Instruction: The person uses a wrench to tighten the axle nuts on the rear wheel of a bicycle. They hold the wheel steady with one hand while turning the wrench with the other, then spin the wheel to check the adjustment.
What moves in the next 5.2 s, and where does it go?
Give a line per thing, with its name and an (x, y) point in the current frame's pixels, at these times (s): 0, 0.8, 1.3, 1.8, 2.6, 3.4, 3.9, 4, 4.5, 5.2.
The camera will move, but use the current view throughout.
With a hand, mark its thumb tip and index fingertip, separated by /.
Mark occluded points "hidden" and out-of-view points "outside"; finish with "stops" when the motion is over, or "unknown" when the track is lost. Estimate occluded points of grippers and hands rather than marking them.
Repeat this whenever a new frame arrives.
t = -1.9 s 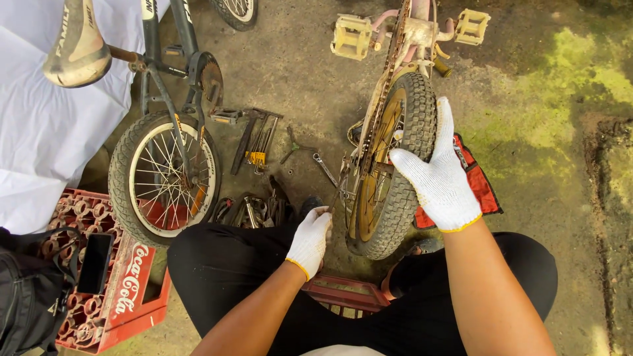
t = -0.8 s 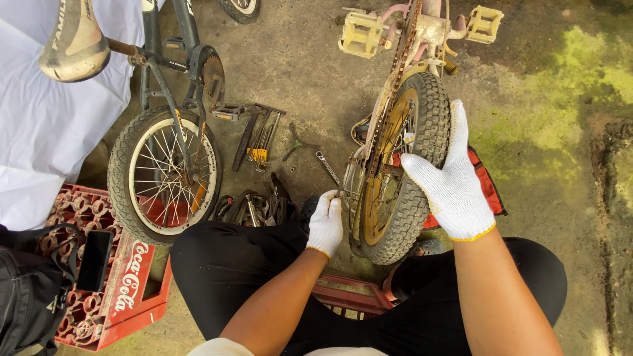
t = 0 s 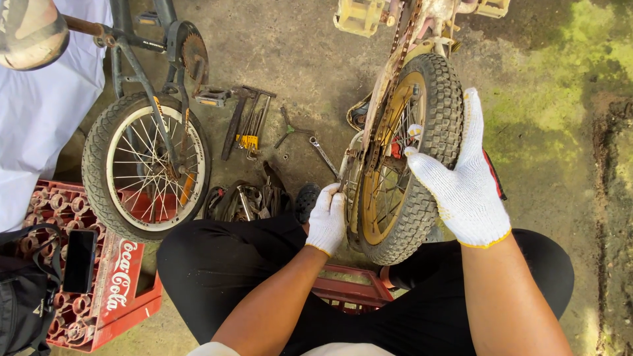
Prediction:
dark metal wrench: (344, 180) (345, 171) (345, 173) (359, 84) (351, 153) (312, 91) (299, 207) (305, 220) (320, 194) (328, 195)
small pink bicycle: (408, 114) (407, 108) (412, 102) (406, 100) (409, 93) (421, 96) (425, 115) (424, 119) (416, 122) (410, 117)
left hand: (339, 190)/(340, 184) (340, 182)/(343, 173) (341, 197)/(339, 185) (365, 86)/(365, 93) (356, 145)/(351, 149) (316, 85)/(316, 87) (308, 194)/(301, 200) (309, 203)/(309, 202) (322, 229)/(326, 210) (321, 213)/(323, 199)
right hand: (408, 155)/(466, 94) (415, 156)/(471, 94) (412, 154)/(471, 92) (413, 150)/(469, 89) (416, 158)/(474, 93) (412, 152)/(468, 88) (408, 147)/(469, 88) (404, 146)/(467, 89) (399, 154)/(463, 99) (406, 160)/(459, 104)

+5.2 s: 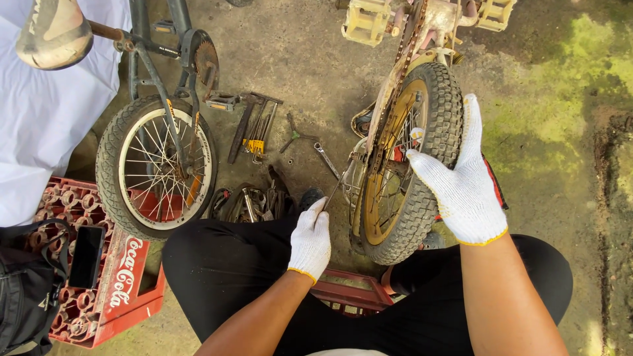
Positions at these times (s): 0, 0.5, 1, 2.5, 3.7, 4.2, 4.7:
dark metal wrench: (331, 195) (341, 191) (348, 190) (346, 172) (350, 157) (333, 106) (292, 165)
small pink bicycle: (410, 119) (410, 118) (411, 120) (421, 119) (418, 98) (416, 100) (418, 112)
left hand: (323, 212)/(326, 199) (336, 210)/(337, 196) (342, 212)/(346, 200) (358, 184)/(349, 158) (360, 151)/(349, 155) (330, 91)/(332, 101) (302, 161)/(300, 163)
right hand: (406, 158)/(457, 108) (411, 156)/(461, 104) (417, 156)/(471, 102) (417, 154)/(469, 100) (417, 159)/(471, 103) (411, 158)/(467, 98) (412, 157)/(466, 101)

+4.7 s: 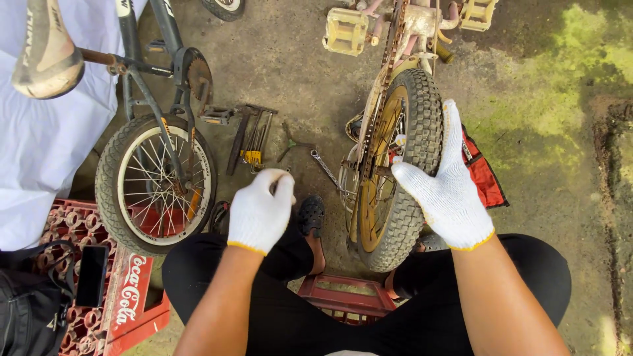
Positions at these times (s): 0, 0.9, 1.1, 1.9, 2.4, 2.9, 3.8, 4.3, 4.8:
dark metal wrench: (281, 180) (337, 202) (339, 203) (354, 121) (352, 147) (350, 142) (344, 146) (331, 120) (279, 140)
small pink bicycle: (400, 123) (396, 132) (394, 132) (398, 116) (405, 103) (403, 103) (405, 110) (410, 105) (407, 115)
left hand: (290, 177)/(289, 177) (335, 232)/(330, 206) (341, 231)/(332, 203) (373, 117)/(361, 131) (360, 126)/(349, 140) (354, 120)/(350, 135) (332, 123)/(336, 124) (316, 71)/(331, 87) (275, 127)/(285, 142)
right hand: (396, 168)/(447, 108) (374, 164)/(437, 110) (381, 160)/(442, 109) (393, 165)/(447, 107) (405, 166)/(457, 105) (403, 161)/(454, 100) (403, 164)/(454, 105) (408, 163)/(459, 103) (403, 161)/(455, 100)

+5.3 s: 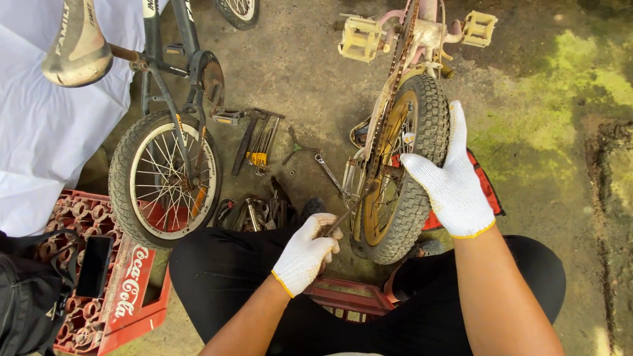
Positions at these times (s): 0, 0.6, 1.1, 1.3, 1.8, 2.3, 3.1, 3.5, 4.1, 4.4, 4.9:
dark metal wrench: (341, 219) (331, 206) (343, 190) (342, 192) (343, 188) (346, 187) (346, 181) (346, 185) (361, 111) (360, 95) (358, 105)
small pink bicycle: (405, 125) (400, 126) (401, 127) (401, 129) (401, 125) (400, 127) (398, 126) (405, 125) (407, 111) (403, 108) (399, 104)
left hand: (329, 248)/(339, 224) (329, 224)/(324, 215) (335, 205)/(340, 196) (337, 207)/(340, 197) (338, 206)/(341, 197) (340, 202)/(345, 193) (344, 194)/(345, 185) (354, 201)/(346, 181) (375, 109)/(369, 118) (371, 89)/(372, 74) (363, 90)/(357, 92)
right hand: (407, 157)/(453, 107) (380, 152)/(440, 105) (405, 157)/(452, 107) (405, 158)/(451, 110) (390, 151)/(445, 106) (380, 154)/(440, 109) (382, 157)/(440, 106) (390, 157)/(447, 103) (402, 152)/(453, 103) (404, 157)/(450, 108) (399, 155)/(447, 103)

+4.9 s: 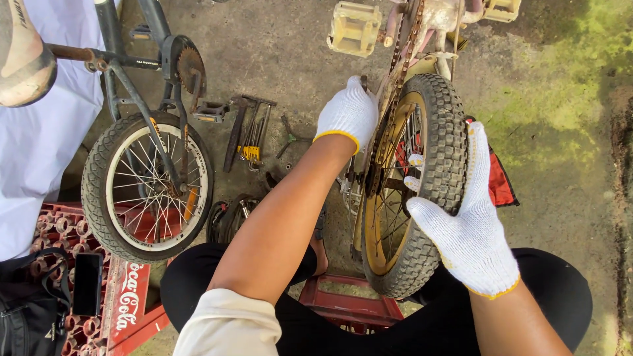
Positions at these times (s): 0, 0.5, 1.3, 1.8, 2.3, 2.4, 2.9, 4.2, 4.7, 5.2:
dark metal wrench: (360, 109) (352, 153) (348, 153) (344, 141) (303, 102) (280, 124) (311, 232) (347, 200) stops
small pink bicycle: (412, 131) (412, 124) (414, 135) (422, 128) (419, 138) (421, 141) (414, 163) (410, 166) (412, 160) (406, 156)
left hand: (365, 93)/(358, 92) (350, 134)/(353, 123) (355, 121)/(352, 129) (346, 111)/(349, 125) (329, 93)/(322, 100) (305, 120)/(303, 120) (320, 256)/(318, 228) (348, 211)/(353, 230) (346, 204)/(345, 223) (343, 202)/(344, 221)
right hand: (413, 200)/(476, 128) (410, 200)/(468, 129) (410, 200)/(465, 133) (414, 192)/(473, 126) (413, 195)/(472, 126) (412, 195)/(473, 125) (409, 202)/(472, 134) (417, 210)/(477, 141) (425, 210)/(482, 143) (414, 206)/(479, 141)

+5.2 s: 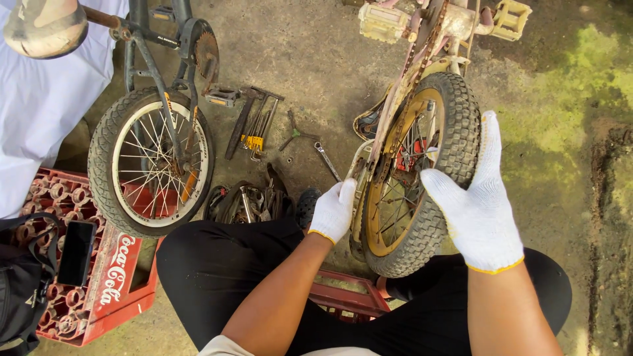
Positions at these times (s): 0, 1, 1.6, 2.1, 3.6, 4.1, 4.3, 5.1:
dark metal wrench: (355, 176) (354, 193) (353, 184) (358, 158) (350, 140) (357, 138) (355, 134) (276, 136)
small pink bicycle: (423, 127) (436, 132) (423, 113) (421, 109) (420, 98) (427, 97) (427, 96) (417, 130)
left hand: (351, 179)/(349, 200) (354, 215)/(345, 192) (352, 214)/(351, 196) (369, 195)/(365, 210) (361, 99)/(360, 106) (383, 87)/(364, 104) (375, 75)/(376, 94) (287, 177)/(285, 145)
right hand: (428, 172)/(491, 117) (427, 176)/(481, 137) (408, 176)/(464, 135) (404, 180)/(459, 134) (396, 188)/(445, 142) (408, 179)/(461, 130) (409, 178)/(463, 129) (413, 182)/(464, 133)

